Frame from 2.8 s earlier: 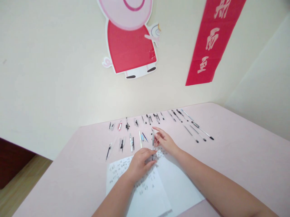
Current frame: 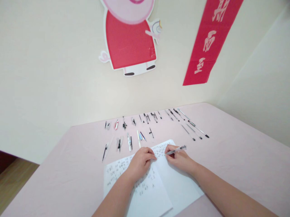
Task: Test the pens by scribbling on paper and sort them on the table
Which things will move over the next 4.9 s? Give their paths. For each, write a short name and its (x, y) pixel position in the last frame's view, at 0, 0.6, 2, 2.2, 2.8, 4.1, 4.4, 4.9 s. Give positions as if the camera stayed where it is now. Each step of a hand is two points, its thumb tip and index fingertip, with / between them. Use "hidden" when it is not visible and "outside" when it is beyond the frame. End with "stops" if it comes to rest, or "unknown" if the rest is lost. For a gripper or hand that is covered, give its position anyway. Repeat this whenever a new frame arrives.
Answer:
clear gel pen: (176, 150) (176, 150) (178, 148) (177, 148) (177, 148) (182, 151) (174, 154) (165, 156)
left hand: (148, 160)/(158, 160) (148, 160)/(158, 160) (148, 160)/(158, 161) (148, 160)/(158, 161) (149, 160)/(158, 161) (148, 160)/(158, 160) (148, 159)/(159, 159) (165, 171)/(168, 160)
right hand: (168, 156)/(167, 157) (169, 156)/(168, 157) (170, 153)/(168, 154) (170, 155)/(169, 155) (170, 154)/(169, 155) (169, 146)/(166, 147) (169, 147)/(165, 141) (168, 151)/(162, 144)

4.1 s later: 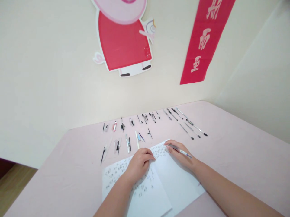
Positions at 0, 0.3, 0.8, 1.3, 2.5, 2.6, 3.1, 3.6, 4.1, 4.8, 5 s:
clear gel pen: (180, 151) (173, 154) (164, 156) (163, 156) (162, 152) (162, 152) (175, 136) (180, 130) (180, 131) (179, 128) (179, 128)
left hand: (147, 161)/(157, 161) (147, 160)/(157, 159) (164, 172)/(167, 161) (164, 175)/(166, 166) (163, 175)/(164, 162) (163, 176)/(165, 161) (150, 154)/(153, 153) (151, 156)/(155, 155) stops
right hand: (168, 147)/(165, 147) (168, 148)/(163, 141) (167, 151)/(161, 145) (166, 152)/(159, 145) (165, 158)/(157, 156) (165, 157)/(157, 155) (175, 140)/(171, 137) (181, 136)/(176, 134) (183, 138)/(181, 133) (184, 137)/(182, 133) (184, 136)/(182, 133)

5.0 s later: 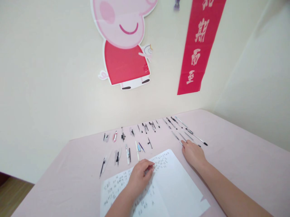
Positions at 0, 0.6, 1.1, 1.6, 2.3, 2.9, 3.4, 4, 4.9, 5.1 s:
black pen refill: (157, 123) (157, 123) (157, 123) (157, 123) (157, 123) (158, 125) (159, 134) stops
left hand: (151, 169)/(155, 166) (151, 170)/(155, 167) (150, 169)/(153, 169) (150, 169)/(152, 171) (149, 171)/(151, 173) (150, 171)/(151, 173) (150, 171)/(152, 173) (149, 171)/(152, 173) (143, 156)/(142, 152) (141, 155)/(142, 151)
right hand: (184, 146)/(182, 142) (182, 144)/(180, 140) (174, 150)/(169, 147) (171, 143)/(168, 138) (157, 124)/(160, 123) (161, 128)/(159, 129) (160, 141)/(160, 140) (162, 144)/(159, 140) (149, 153)/(144, 143) (146, 159)/(140, 148)

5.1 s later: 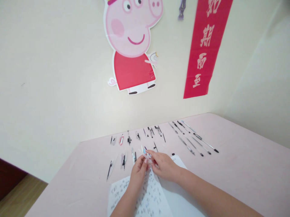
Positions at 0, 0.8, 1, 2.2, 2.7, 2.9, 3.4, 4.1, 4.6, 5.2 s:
black pen refill: (164, 138) (164, 138) (167, 138) (165, 132) (168, 137) (168, 137) (168, 137) (154, 152) (154, 153) (151, 151)
clear pen barrel: (148, 157) (145, 158) (145, 159) (149, 154) (149, 154) (149, 155) (146, 153) (135, 151) (136, 151) (140, 150)
left hand: (148, 159)/(148, 156) (145, 157)/(147, 160) (146, 158)/(148, 159) (152, 154)/(153, 155) (149, 155)/(151, 156) (149, 155)/(151, 155) (149, 154)/(150, 154) (135, 151)/(136, 149) (136, 150)/(137, 150) (140, 149)/(139, 150)
right hand: (152, 164)/(146, 152) (169, 146)/(163, 143) (170, 144)/(166, 145) (168, 139)/(166, 138) (163, 140)/(164, 140) (163, 140)/(164, 140) (162, 140)/(164, 140) (157, 157)/(159, 159) (158, 157)/(160, 160) (156, 153)/(156, 155)

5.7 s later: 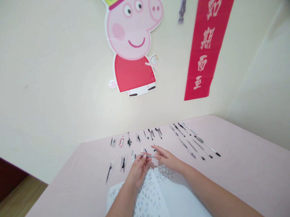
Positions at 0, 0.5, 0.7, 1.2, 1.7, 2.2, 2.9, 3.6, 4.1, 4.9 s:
small black pen end cap: (174, 158) (174, 158) (174, 158) (174, 158) (174, 158) (174, 158) (174, 158) (174, 158) (173, 158) (159, 154)
right hand: (154, 155)/(150, 147) (159, 158)/(154, 154) (158, 157)/(153, 153) (157, 158)/(153, 154) (156, 160)/(153, 155) (156, 160)/(152, 156) (155, 160)/(152, 157) (163, 147)/(161, 148) (176, 156)/(173, 157) (161, 156)/(158, 155)

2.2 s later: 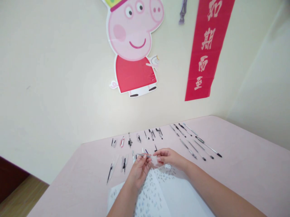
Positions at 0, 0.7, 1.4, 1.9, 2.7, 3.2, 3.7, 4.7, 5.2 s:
small black pen end cap: hidden hidden (174, 158) (174, 158) (160, 154) stops
right hand: (157, 160)/(153, 156) (155, 161)/(153, 157) (164, 148)/(162, 148) (177, 157)/(174, 157) (162, 156)/(159, 156) (160, 156)/(158, 157) (160, 156)/(158, 157) (157, 154)/(161, 159) (158, 156)/(159, 156)

